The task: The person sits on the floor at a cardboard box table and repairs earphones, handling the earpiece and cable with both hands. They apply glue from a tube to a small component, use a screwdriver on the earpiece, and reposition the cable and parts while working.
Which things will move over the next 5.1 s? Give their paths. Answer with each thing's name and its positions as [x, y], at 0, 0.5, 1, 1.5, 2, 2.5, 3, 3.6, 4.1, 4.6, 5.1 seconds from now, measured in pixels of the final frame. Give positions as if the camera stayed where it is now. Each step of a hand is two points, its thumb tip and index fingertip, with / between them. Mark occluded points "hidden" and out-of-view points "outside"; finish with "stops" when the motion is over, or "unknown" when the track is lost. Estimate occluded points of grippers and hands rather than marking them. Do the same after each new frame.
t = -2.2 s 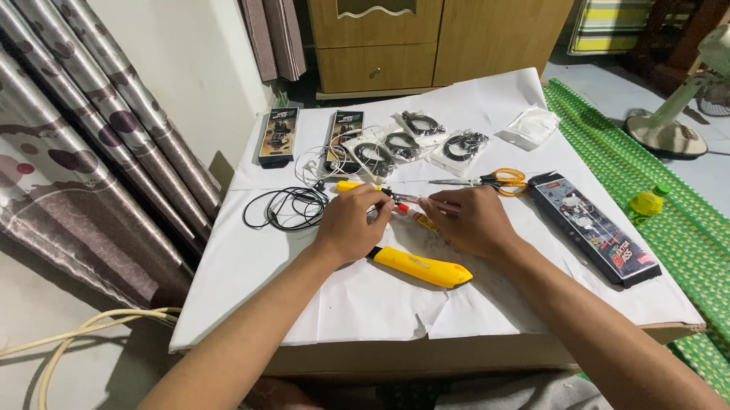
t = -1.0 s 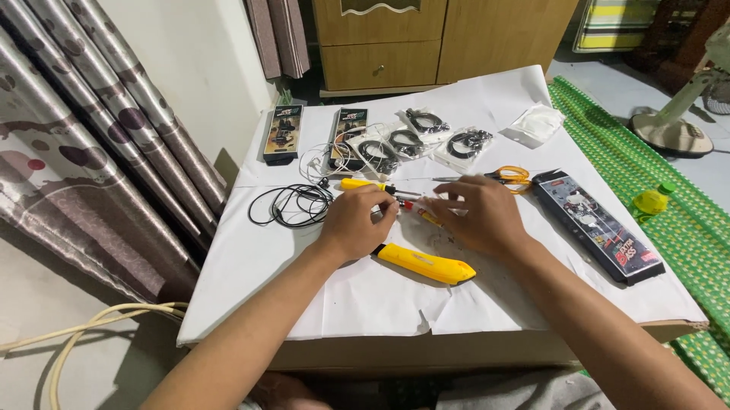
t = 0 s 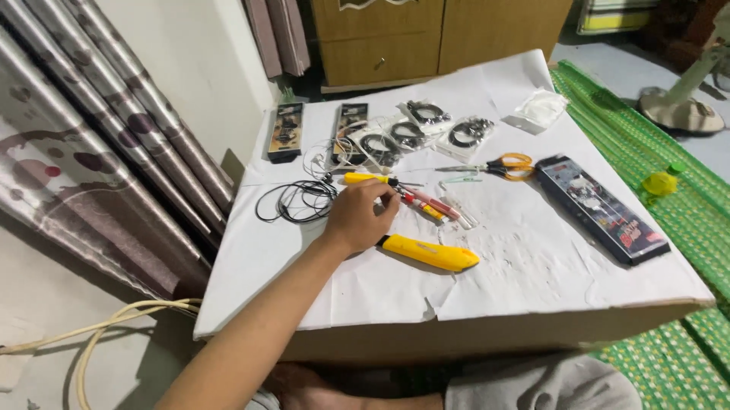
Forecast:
pink pen-shaped tool: [438, 205] [438, 205] [438, 205] [438, 205] [438, 205] [440, 184] [442, 164] [468, 193] [454, 235] [567, 228] [475, 244]
yellow utility knife: [429, 253] [429, 253] [429, 253] [429, 253] [429, 253] [429, 253] [429, 253] [429, 253] [441, 260] [538, 244] [564, 239]
glue tube with red cap: [425, 207] [425, 207] [425, 207] [425, 207] [425, 207] [425, 207] [425, 207] [443, 195] [444, 203] stops
left hand: [400, 200]/[398, 201] [402, 198]/[400, 201] [405, 199]/[400, 201] [409, 201]/[406, 203] [403, 200]/[402, 202] [392, 185]/[396, 190] [417, 209]/[407, 196] [407, 223]/[403, 209] [411, 218]/[409, 218] [410, 226]/[408, 227] [396, 251]/[393, 258]

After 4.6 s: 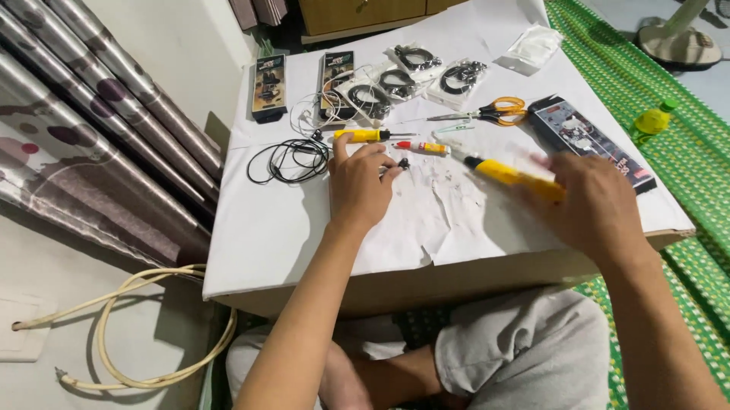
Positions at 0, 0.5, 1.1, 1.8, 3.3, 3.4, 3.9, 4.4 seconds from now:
black wired earphones: [294, 162] [296, 159] [307, 149] [307, 150] [301, 160] [301, 161] [318, 169] [309, 163]
pink pen-shaped tool: [541, 161] [454, 181] [437, 217] [444, 214] [466, 214] [464, 215] [457, 212] [420, 209]
yellow utility knife: [516, 180] [538, 174] stops
left hand: [396, 171]/[394, 172] [383, 194]/[381, 201] [386, 213]/[392, 197] [401, 218]/[391, 199] [389, 193]/[391, 196] [375, 185]/[374, 187] [302, 168]/[303, 164] [274, 137]/[305, 146]
right hand: [526, 190]/[540, 171] [462, 190]/[463, 189] [433, 224]/[438, 219] [435, 220]/[447, 223] [450, 208]/[461, 210] [448, 209]/[458, 211] [442, 209]/[449, 209] [407, 216]/[420, 187]

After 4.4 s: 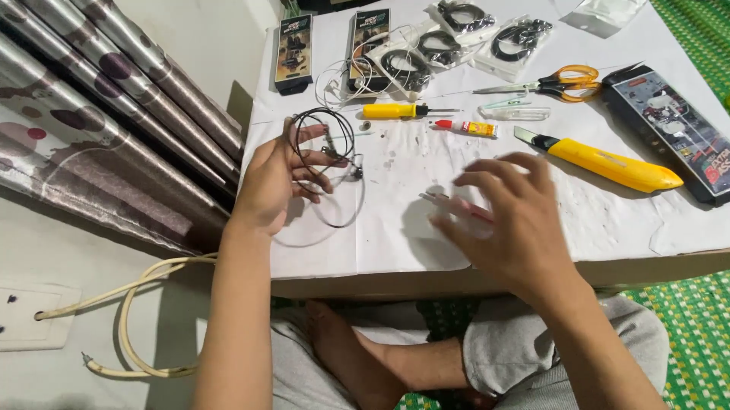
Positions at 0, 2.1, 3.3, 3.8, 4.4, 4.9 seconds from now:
black wired earphones: [327, 154] [469, 190] [415, 161] [371, 173] [377, 193] [372, 162]
left hand: [286, 123]/[322, 131] [107, 130]/[131, 120] [386, 195]/[380, 163] [363, 193]/[371, 169] [365, 197]/[369, 175] [368, 179]/[378, 171]
right hand: [441, 220]/[458, 186] [673, 51]/[648, 57] [424, 202]/[432, 204] [385, 185]/[384, 176] [383, 141]/[383, 141] [543, 179]/[544, 151]

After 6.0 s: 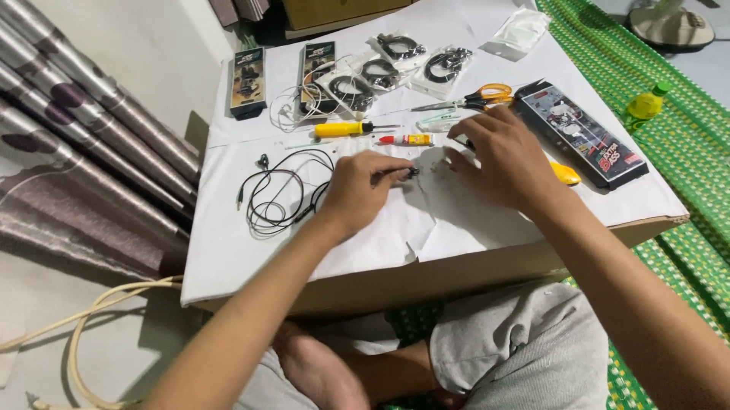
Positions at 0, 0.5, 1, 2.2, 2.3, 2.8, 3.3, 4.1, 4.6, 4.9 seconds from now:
black wired earphones: [287, 194] [280, 182] [283, 164] [286, 174] [286, 174] [280, 175] [282, 177] [281, 181] stops
clear plastic cap: [439, 125] [439, 125] [404, 110] [395, 120] [393, 120] [394, 128] [391, 129] [383, 133] [398, 99] [401, 107]
left hand: [401, 173]/[412, 165] [393, 164]/[396, 153] [376, 137]/[377, 119] [379, 134]/[388, 118] [381, 133]/[387, 114] [384, 129]/[390, 123] [382, 126]/[383, 122] [379, 131]/[378, 129] [372, 158]/[376, 126] [374, 152]/[386, 127]
right hand: [453, 151]/[451, 136] [442, 108]/[438, 100] [407, 106]/[392, 109] [402, 110]/[398, 126] [399, 110]/[398, 129] [395, 114]/[395, 134] [394, 117]/[388, 134] [386, 136]/[386, 132] [402, 99]/[391, 95] [408, 99]/[391, 106]

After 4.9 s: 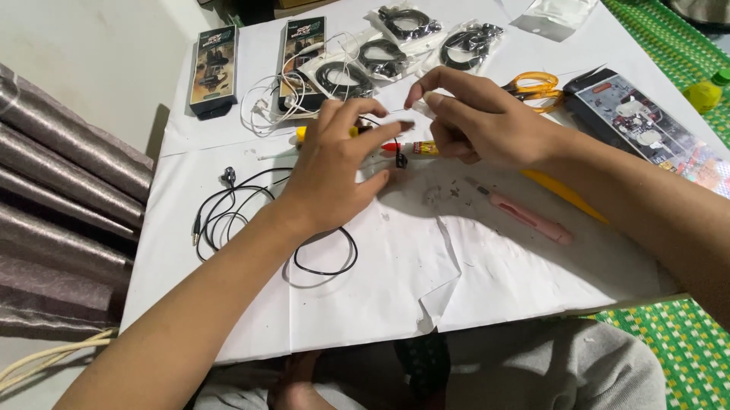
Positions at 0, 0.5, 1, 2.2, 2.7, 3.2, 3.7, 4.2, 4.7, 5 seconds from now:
black wired earphones: [253, 214] [255, 213] [261, 208] [265, 214] [266, 215] [263, 213] [254, 221] [241, 235] [235, 238] [238, 232]
pink pen-shaped tool: [527, 215] [527, 215] [527, 215] [527, 215] [527, 215] [527, 215] [527, 215] [527, 215] [462, 217] [451, 226]
clear plastic cap: [423, 107] [433, 107] [423, 111] [417, 112] [417, 115] [429, 124] [439, 131] stops
left hand: [384, 166]/[401, 133] [396, 145]/[395, 143] [405, 135]/[407, 128] [401, 138]/[405, 133] [401, 140]/[405, 137] [402, 135]/[411, 121] [405, 155]/[398, 138] [392, 211]/[385, 185] [381, 233]/[386, 196] [399, 239]/[390, 220]
right hand: [433, 96]/[409, 105] [445, 101]/[422, 105] [432, 100]/[410, 112] [424, 112]/[410, 114] [426, 111]/[413, 114] [442, 96]/[432, 79] [489, 114]/[509, 95] [555, 221]/[566, 179] [482, 236]/[476, 218] [467, 236]/[455, 258]

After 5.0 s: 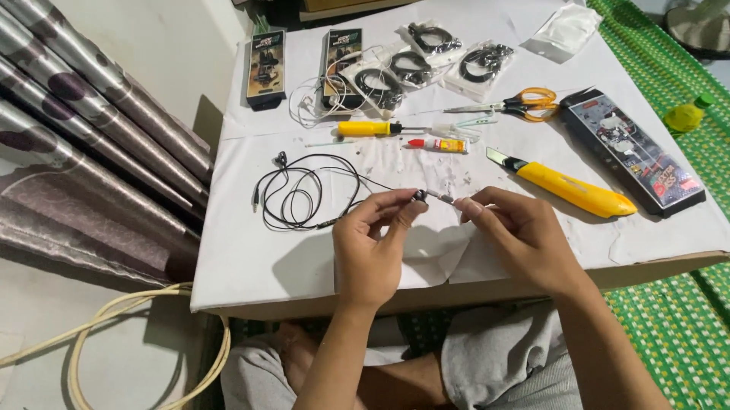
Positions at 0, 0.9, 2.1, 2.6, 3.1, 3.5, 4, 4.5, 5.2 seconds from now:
black wired earphones: [306, 194] [311, 195] [309, 191] [300, 198] [299, 213] [292, 208] [299, 206] stops
pink pen-shaped tool: [459, 204] [476, 200] [461, 206] [460, 213] [463, 210] [463, 202] [458, 203] [460, 208] [463, 208]
left hand: [424, 205]/[417, 192] [426, 205]/[416, 209] [428, 212]/[425, 213] [427, 220]/[426, 216] [432, 216]/[428, 212] [435, 222]/[438, 198] [435, 218]/[432, 195] [437, 221]/[437, 191] [437, 223]/[442, 195]
right hand: [472, 206]/[462, 225] [481, 200]/[465, 219] [477, 213]/[454, 198] [466, 222]/[449, 209] [467, 212]/[449, 202] [472, 215]/[451, 206] [472, 213]/[453, 199] [467, 221]/[456, 202] [470, 211]/[455, 211]

